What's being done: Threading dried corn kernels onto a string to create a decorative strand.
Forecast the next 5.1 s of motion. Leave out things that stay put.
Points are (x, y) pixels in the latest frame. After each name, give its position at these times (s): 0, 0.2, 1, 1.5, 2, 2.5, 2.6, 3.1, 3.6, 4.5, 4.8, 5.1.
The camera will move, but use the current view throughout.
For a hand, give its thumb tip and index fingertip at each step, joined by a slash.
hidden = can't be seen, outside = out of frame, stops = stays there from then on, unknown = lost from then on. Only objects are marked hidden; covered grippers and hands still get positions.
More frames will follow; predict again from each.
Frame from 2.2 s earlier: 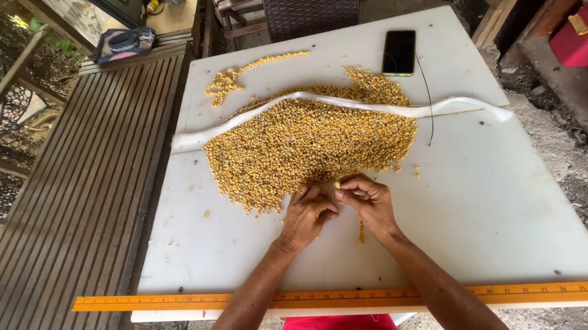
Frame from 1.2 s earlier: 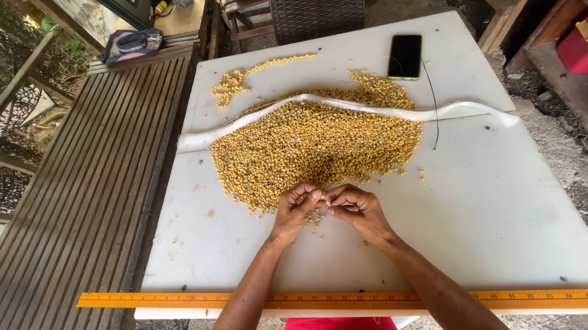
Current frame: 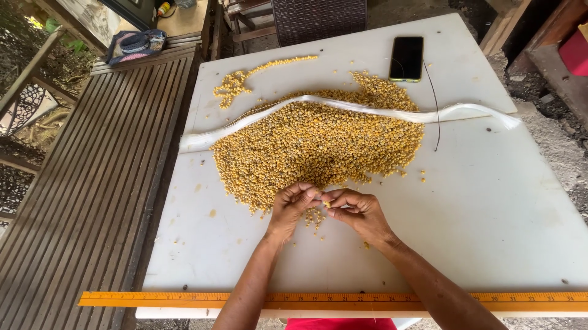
short string of threaded corn kernels: (348, 217) (348, 218) (348, 217) (349, 217) (368, 241) (367, 227) (366, 228) (349, 220) (367, 243) stops
left hand: (317, 188)/(319, 190) (315, 189)/(317, 190) (317, 189)/(320, 191) (320, 188)/(326, 187) (322, 192)/(324, 190) (333, 212)/(329, 211) (330, 200)/(328, 203) (319, 191)/(322, 192) (321, 190)/(324, 188) (320, 190)/(322, 190) (325, 193)/(325, 191) (322, 198)/(323, 189)
right hand: (326, 212)/(327, 209) (327, 212)/(328, 209) (327, 210)/(329, 208) (327, 207)/(329, 205) (332, 210)/(331, 205) (340, 197)/(341, 195) (339, 200)/(340, 199) (329, 215)/(328, 212) (331, 204)/(332, 201) (329, 211)/(330, 208) (329, 210)/(331, 208) (330, 205)/(331, 202)

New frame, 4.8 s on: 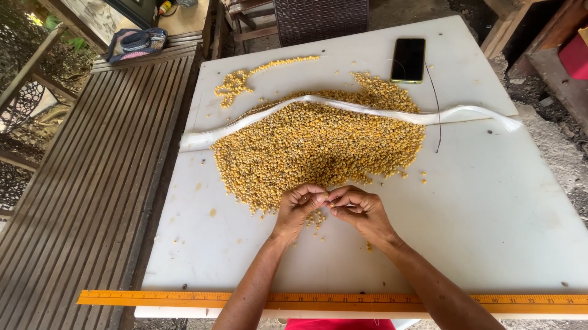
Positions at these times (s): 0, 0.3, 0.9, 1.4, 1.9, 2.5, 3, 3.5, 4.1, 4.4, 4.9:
short string of threaded corn kernels: (368, 246) (368, 244) (369, 245) (369, 246) (369, 245) (368, 244) (369, 246) (368, 246) (368, 245) (346, 219) (343, 221)
left hand: (326, 193)/(327, 191) (324, 199)/(325, 189) (317, 193)/(314, 189) (320, 195)/(318, 182) (319, 197)/(319, 188) (310, 208)/(312, 205) (315, 191)/(319, 194) (321, 194)/(324, 197) (321, 195)/(320, 193) (308, 201)/(309, 200) (310, 198)/(309, 199)

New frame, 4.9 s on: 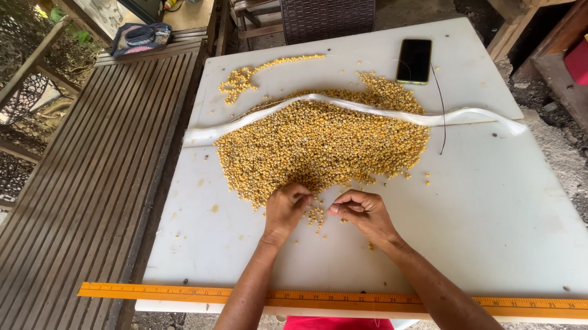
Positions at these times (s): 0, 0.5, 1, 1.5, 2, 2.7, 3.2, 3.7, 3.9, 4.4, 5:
left hand: (313, 197)/(311, 197) (324, 200)/(320, 186) (321, 196)/(321, 190) (320, 201)/(321, 200) (321, 204)/(320, 202) (319, 185)/(322, 192) (326, 189)/(328, 198) (313, 195)/(313, 194) (315, 197)/(317, 197) (320, 194)/(316, 185) (322, 195)/(318, 174)

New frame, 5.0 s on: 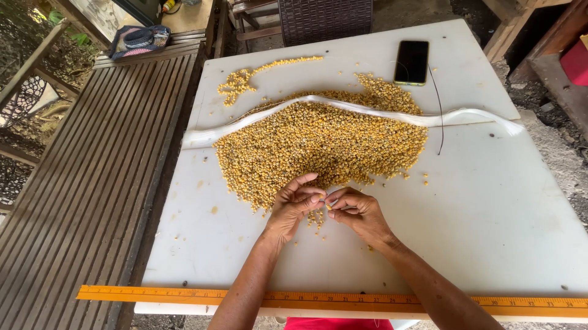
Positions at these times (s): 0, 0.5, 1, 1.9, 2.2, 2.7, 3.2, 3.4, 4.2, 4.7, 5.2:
short string of threaded corn kernels: (345, 222) (342, 221) (344, 219) (345, 218) (343, 219) (344, 221) (343, 219) (343, 220) (358, 222) (359, 221) (353, 222)
left hand: (320, 196)/(317, 175) (323, 197)/(321, 180) (309, 197)/(305, 197) (312, 198)/(308, 198) (316, 188)/(309, 186) (320, 191)/(319, 177) (330, 194)/(330, 188) (327, 193)/(327, 190) (322, 193)/(319, 192) (313, 190)/(313, 191) (318, 196)/(316, 196)
right hand: (327, 213)/(330, 212) (327, 210)/(328, 208) (330, 205)/(333, 204) (333, 204)/(335, 201) (330, 207)/(332, 204) (329, 211)/(331, 208) (330, 208)/(330, 204) (326, 213)/(329, 200) (343, 197)/(343, 197) (344, 196)/(345, 196) (340, 200)/(341, 201)

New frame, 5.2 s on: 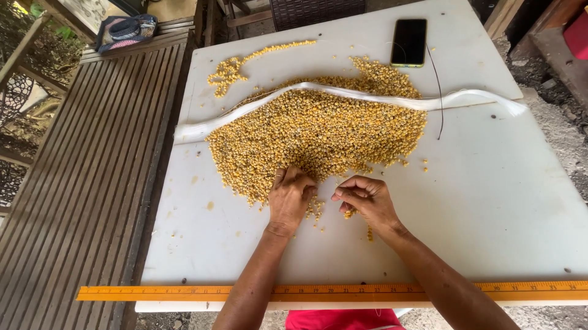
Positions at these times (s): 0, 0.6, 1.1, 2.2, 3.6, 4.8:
short string of threaded corn kernels: (350, 214) (340, 220) (341, 218) (346, 216) stops
left hand: (314, 188)/(311, 188) (318, 184)/(317, 172) (320, 188)/(319, 173) (311, 202)/(309, 202) (305, 187)/(302, 180) (321, 219)/(320, 216)
right hand: (336, 192)/(337, 192) (328, 206)/(327, 206) (327, 204)/(327, 203) (331, 200)/(331, 197) stops

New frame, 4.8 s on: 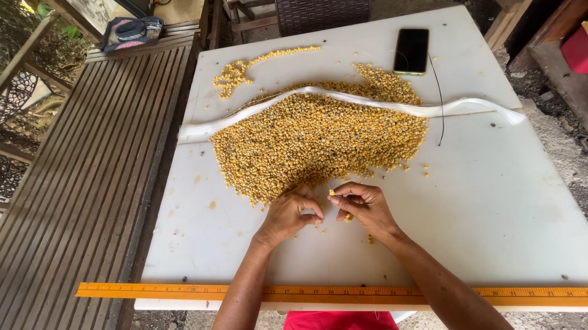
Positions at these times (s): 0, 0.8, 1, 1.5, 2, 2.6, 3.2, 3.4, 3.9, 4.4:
left hand: (323, 220)/(322, 217) (318, 192)/(315, 173) (319, 191)/(317, 173) (323, 195)/(323, 180) (323, 211)/(321, 209) (318, 189)/(316, 175) (318, 190)/(317, 177) (318, 190)/(317, 178) (317, 189)/(316, 177) (323, 191)/(322, 186)

